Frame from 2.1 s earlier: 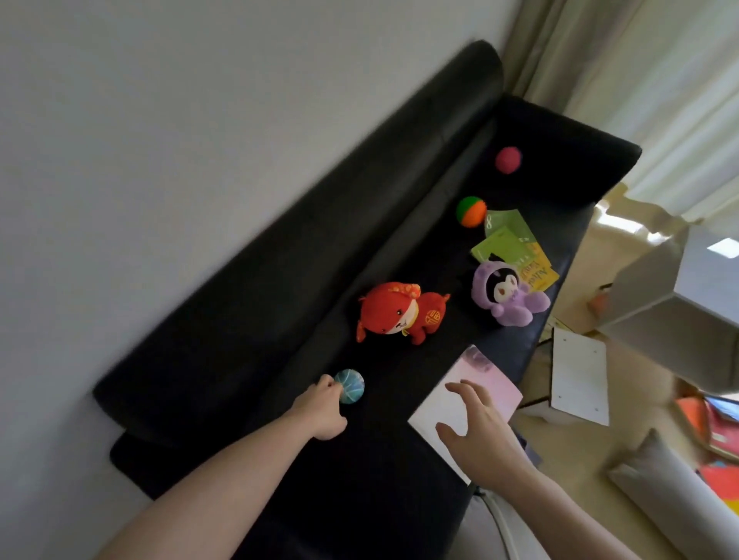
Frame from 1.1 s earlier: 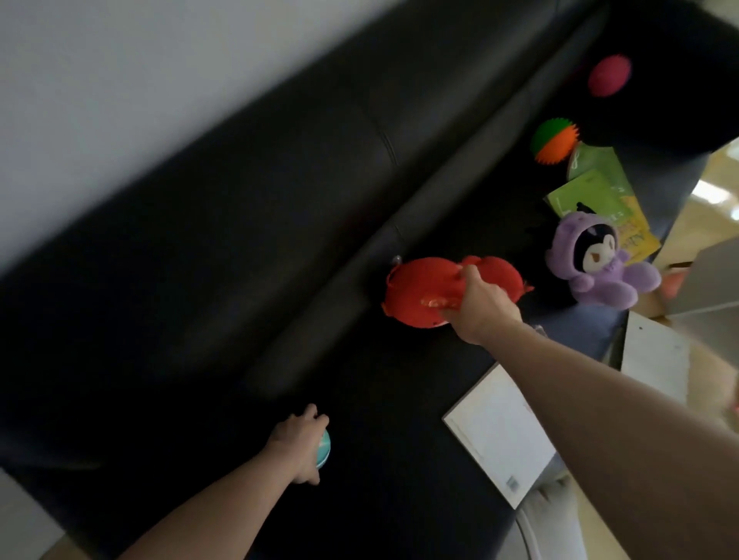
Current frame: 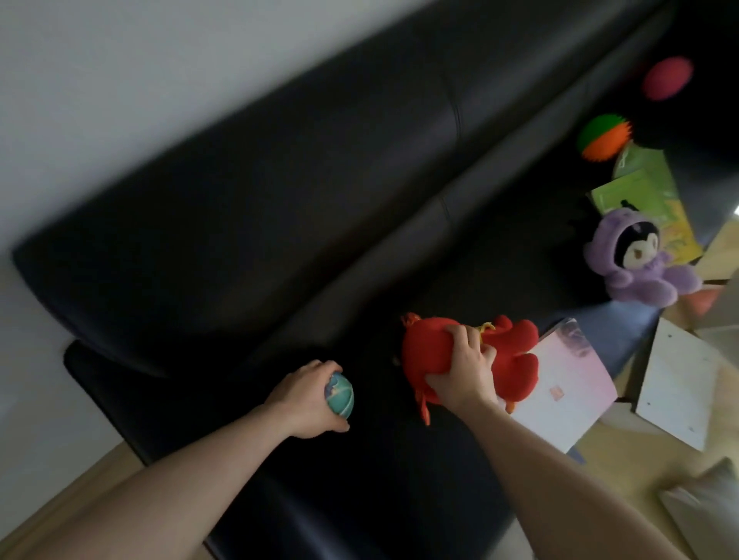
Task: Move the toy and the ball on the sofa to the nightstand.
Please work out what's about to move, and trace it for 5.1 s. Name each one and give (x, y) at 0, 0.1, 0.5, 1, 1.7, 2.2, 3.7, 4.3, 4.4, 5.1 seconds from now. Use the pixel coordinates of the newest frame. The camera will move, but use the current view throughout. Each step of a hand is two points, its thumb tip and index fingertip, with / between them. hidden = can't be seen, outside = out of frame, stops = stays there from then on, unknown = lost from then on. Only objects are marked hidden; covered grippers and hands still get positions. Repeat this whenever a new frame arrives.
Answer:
small teal basketball: (337, 396) (331, 397) (363, 396) (373, 395) (343, 424) (352, 543) hidden hidden hidden hidden
red plush dog: (464, 361) (455, 369) (420, 420) (410, 427) (413, 473) outside hidden hidden hidden hidden
left hand: (351, 427)/(342, 370) (348, 427)/(336, 371) (388, 433)/(366, 372) (389, 437)/(381, 358) (354, 467)/(355, 381) outside/(368, 479) unknown
right hand: (432, 379)/(447, 331) (433, 388)/(444, 335) (496, 459)/(481, 401) (423, 441)/(471, 392) (409, 509)/(474, 433) outside/(548, 550) unknown

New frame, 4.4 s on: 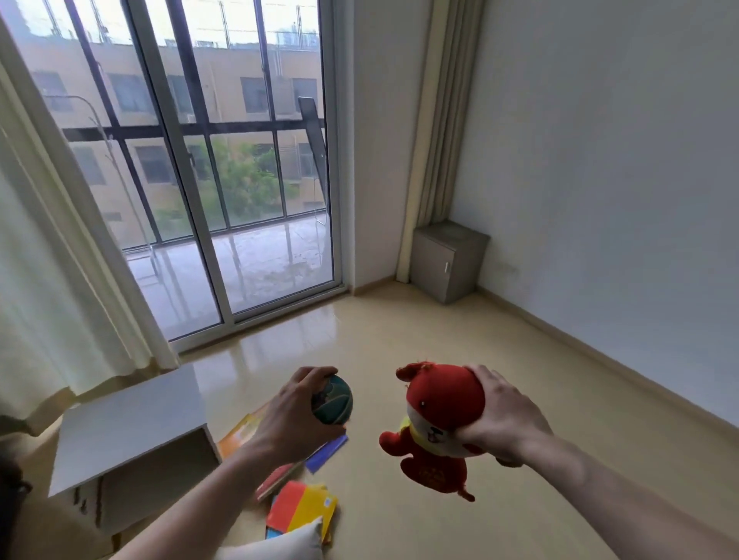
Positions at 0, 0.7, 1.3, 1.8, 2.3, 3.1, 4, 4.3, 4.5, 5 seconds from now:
small teal basketball: (330, 401) (422, 273) (427, 233) (438, 215) (451, 206) (452, 212) (457, 228) (458, 237) stops
red plush dog: (438, 425) (484, 295) (479, 245) (487, 225) (497, 212) (490, 203) (470, 206) (463, 214) stops
left hand: (343, 430)/(335, 366) (436, 273)/(432, 245) (440, 230)/(434, 211) (447, 209)/(443, 196) (464, 197)/(456, 194) (462, 199)/(451, 201) (464, 217)/(455, 218) (463, 226)/(455, 225) stops
right hand: (450, 435)/(455, 368) (495, 278)/(503, 251) (487, 226)/(493, 207) (488, 204)/(498, 191) (499, 192)/(507, 184) (486, 184)/(496, 180) (470, 190)/(475, 188) (463, 202)/(468, 196) stops

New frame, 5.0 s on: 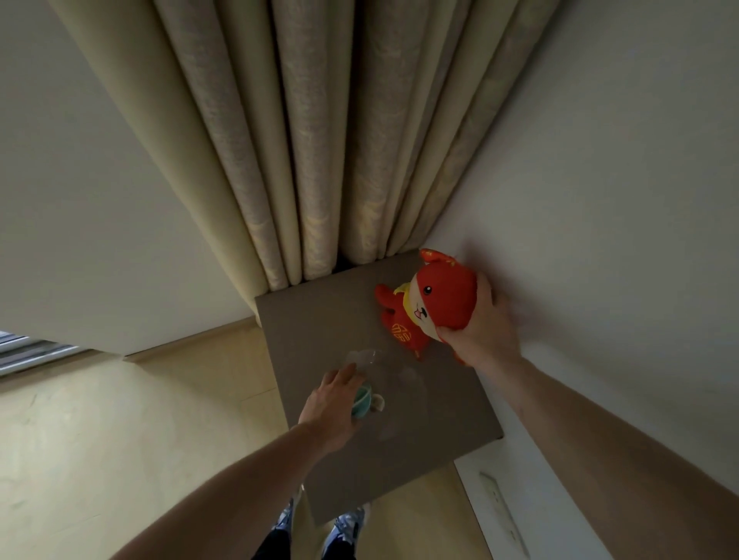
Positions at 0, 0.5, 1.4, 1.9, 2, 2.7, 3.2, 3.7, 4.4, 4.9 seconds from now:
small teal basketball: (360, 402) (351, 392) (366, 379) (366, 379) (366, 379) (366, 379) (366, 379) hidden hidden hidden
red plush dog: (430, 305) (417, 296) (409, 295) (411, 291) (412, 292) (404, 299) (404, 299) hidden hidden hidden
left hand: (361, 417)/(367, 371) (325, 419)/(348, 375) (238, 344)/(254, 321) (249, 329)/(265, 308) (245, 328)/(261, 306) outside unknown
right hand: (430, 327)/(478, 273) (430, 343)/(446, 288) (398, 294)/(441, 256) (417, 292)/(463, 248) (414, 299)/(460, 251) (150, 524)/(153, 424) unknown

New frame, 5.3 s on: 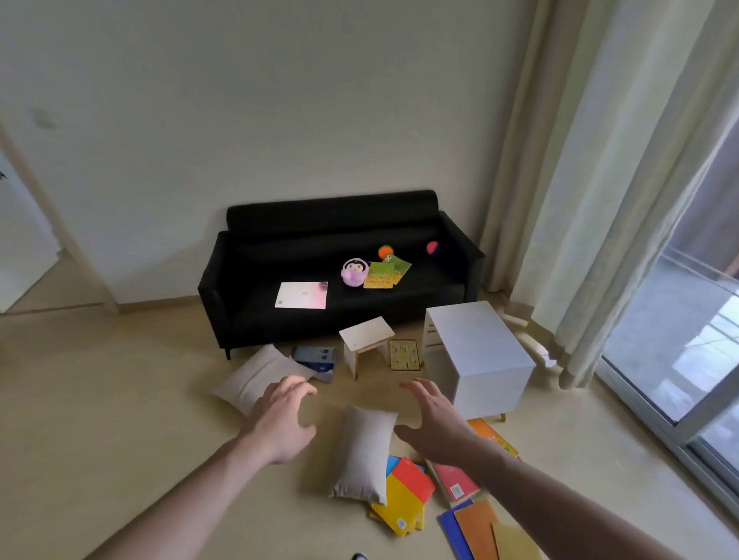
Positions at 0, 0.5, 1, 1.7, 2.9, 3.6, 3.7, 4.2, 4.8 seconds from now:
left hand: (317, 420)/(316, 387) (265, 317)/(269, 299) (258, 268)/(264, 256) (293, 237)/(300, 230) (338, 230)/(339, 229) (356, 271)/(354, 258) (355, 274)/(353, 261) stops
right hand: (393, 424)/(398, 379) (324, 323)/(327, 300) (303, 271)/(313, 255) (326, 239)/(338, 230) (368, 210)/(373, 207) (378, 251)/(382, 245) (379, 255)/(383, 247) (378, 255)/(383, 243) (373, 252)/(376, 240)

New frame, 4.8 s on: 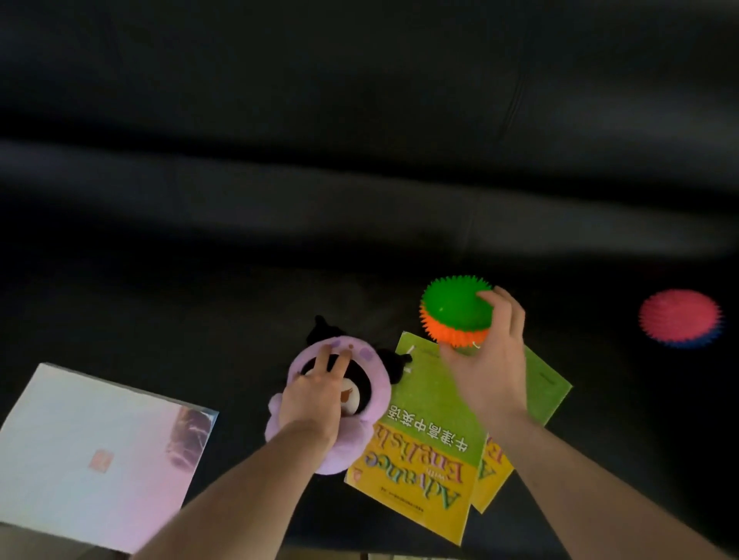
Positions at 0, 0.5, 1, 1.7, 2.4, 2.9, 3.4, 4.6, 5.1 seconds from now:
purple plush with black ears: (335, 400) (310, 447) outside hidden hidden hidden hidden hidden hidden
green and orange spiky ball: (457, 311) (471, 519) outside hidden hidden hidden hidden hidden hidden
left hand: (335, 392)/(347, 342) (307, 422)/(313, 382) outside unknown
right hand: (439, 345)/(479, 292) outside/(508, 525) unknown

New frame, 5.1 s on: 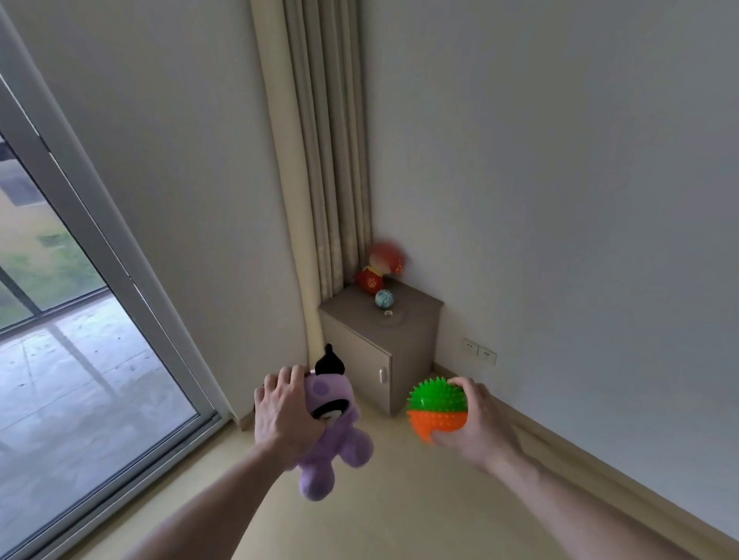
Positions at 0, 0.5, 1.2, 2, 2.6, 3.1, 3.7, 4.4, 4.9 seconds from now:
purple plush with black ears: (329, 426) (319, 332) (338, 289) (348, 274) (359, 282) stops
green and orange spiky ball: (438, 410) (404, 332) (408, 288) (395, 289) (391, 298) (392, 307) stops
left hand: (343, 410)/(312, 381) (324, 312)/(308, 299) (343, 270)/(330, 261) (346, 262)/(346, 251) (350, 275)/(358, 265) (348, 276)/(355, 265) (347, 269)/(350, 265) (354, 280)/(349, 273) (338, 303)/(326, 294)
right hand: (427, 436)/(447, 386) (388, 340)/(411, 313) (399, 285)/(414, 273) (387, 282)/(398, 278) (382, 289)/(396, 287) (390, 299)/(398, 293) (391, 287)/(395, 282) (402, 277)/(398, 270) (379, 289)/(369, 280)

